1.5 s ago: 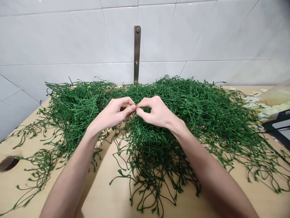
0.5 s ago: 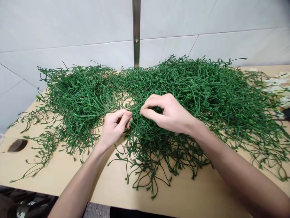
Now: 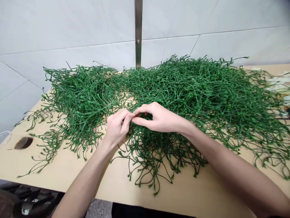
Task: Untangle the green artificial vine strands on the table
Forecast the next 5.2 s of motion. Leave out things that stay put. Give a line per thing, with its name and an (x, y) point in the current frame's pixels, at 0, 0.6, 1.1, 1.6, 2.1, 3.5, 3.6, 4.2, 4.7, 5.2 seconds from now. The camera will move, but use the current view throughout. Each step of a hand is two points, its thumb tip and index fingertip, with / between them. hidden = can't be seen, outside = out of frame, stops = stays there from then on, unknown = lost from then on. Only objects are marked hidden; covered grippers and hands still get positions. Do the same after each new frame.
green artificial vine strand: (133, 117) (137, 120) (138, 120) (133, 114) (135, 116) (125, 117) (125, 113) (154, 72) (134, 98) (129, 106)
left hand: (132, 113)/(133, 122) (139, 118)/(132, 129) (140, 118)/(133, 129) (132, 108)/(131, 120) (136, 112)/(134, 122) (114, 107)/(121, 95) (112, 106)/(118, 94) (94, 103)/(87, 88) (113, 109)/(112, 92) (129, 109)/(126, 107)
right hand: (134, 120)/(135, 124) (140, 123)/(146, 129) (141, 123)/(144, 130) (142, 112)/(140, 117) (136, 117)/(139, 123) (128, 120)/(125, 120) (132, 115)/(128, 120) (177, 61)/(172, 61) (143, 95)/(137, 94) (134, 98)/(136, 89)

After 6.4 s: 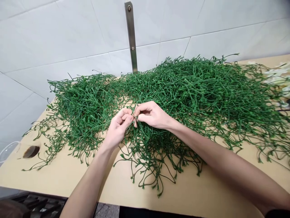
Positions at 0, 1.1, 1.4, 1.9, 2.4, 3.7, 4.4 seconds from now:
left hand: (136, 115)/(133, 116) (131, 112)/(129, 113) (134, 114)/(134, 120) (134, 115)/(132, 125) (127, 109)/(129, 116) (137, 116)/(133, 118) (135, 116)/(133, 118)
right hand: (137, 118)/(136, 125) (134, 112)/(133, 115) (135, 114)/(136, 119) (136, 117)/(136, 125) (137, 112)/(134, 115) (134, 119)/(145, 122) (137, 119)/(143, 125)

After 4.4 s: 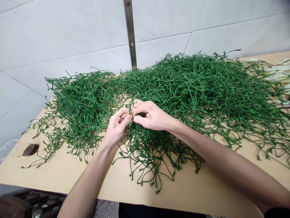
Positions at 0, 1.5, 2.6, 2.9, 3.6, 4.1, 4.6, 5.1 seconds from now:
left hand: (134, 114)/(132, 116) (135, 114)/(128, 123) (137, 118)/(130, 122) (136, 118)/(132, 118) (133, 117)/(127, 121) (132, 114)/(125, 123) (133, 116)/(127, 124) (138, 116)/(128, 124)
right hand: (135, 117)/(142, 123) (137, 114)/(137, 120) (133, 115)/(134, 117) (132, 114)/(134, 116) (130, 115)/(132, 117) (136, 116)/(135, 116) (136, 118)/(142, 121) (134, 116)/(141, 121)

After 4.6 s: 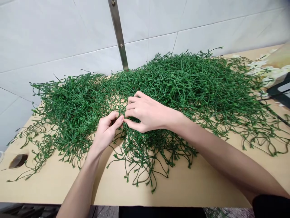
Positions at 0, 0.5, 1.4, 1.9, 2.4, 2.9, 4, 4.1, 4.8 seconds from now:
green artificial vine strand: (123, 116) (123, 116) (121, 115) (119, 112) (118, 113) (118, 111) (118, 114) (118, 114) (125, 116)
left hand: (124, 117)/(118, 126) (129, 118)/(119, 126) (121, 113)/(116, 119) (117, 114)/(115, 115) (117, 113)/(114, 115) (116, 114)/(115, 112) (123, 116)/(115, 116) (122, 116)/(114, 117) (122, 119)/(121, 119)
right hand: (126, 119)/(133, 122) (125, 117)/(132, 122) (125, 119)/(123, 120) (125, 114)/(119, 114) (126, 116)/(124, 118) (126, 113)/(124, 113) (123, 117)/(124, 117) (123, 116)/(123, 117) (128, 120)/(130, 121)

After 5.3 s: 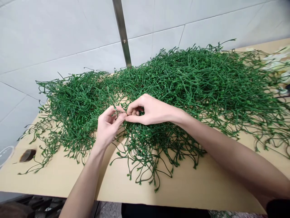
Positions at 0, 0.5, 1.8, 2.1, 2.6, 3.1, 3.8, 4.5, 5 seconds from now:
green artificial vine strand: (122, 113) (122, 113) (121, 111) (121, 110) (119, 112) (116, 109) (129, 94) (131, 91) (120, 106)
left hand: (129, 114)/(124, 112) (129, 115)/(121, 118) (122, 110)/(117, 114) (124, 110)/(122, 112) (123, 115)/(120, 119) (120, 110)/(124, 107) (120, 113)/(111, 97) (107, 109)/(104, 98) (120, 109)/(116, 106)
right hand: (129, 120)/(133, 123) (129, 118)/(129, 122) (121, 115)/(122, 117) (127, 113)/(124, 117) (129, 115)/(129, 125) (117, 121)/(117, 119) (128, 79)/(129, 88) (127, 74)/(129, 86) (120, 109)/(123, 111)

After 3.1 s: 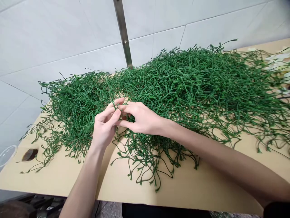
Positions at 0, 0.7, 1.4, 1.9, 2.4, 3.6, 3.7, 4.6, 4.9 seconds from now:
green artificial vine strand: (117, 109) (130, 94) (132, 91) (121, 106) (125, 109) (122, 110) (122, 110) stops
left hand: (121, 111)/(125, 107) (121, 113)/(112, 98) (108, 109)/(105, 99) (121, 109)/(117, 106) (124, 111)/(119, 109) (120, 109)/(117, 104) (122, 110)/(119, 105) (125, 110)/(119, 108) (123, 110)/(119, 109)
right hand: (118, 122)/(118, 119) (129, 80)/(130, 89) (128, 75)/(131, 86) (122, 109)/(124, 111) (127, 112)/(130, 117) (128, 107)/(128, 114) (125, 107)/(128, 115) (126, 113)/(125, 112) (126, 115)/(129, 115)

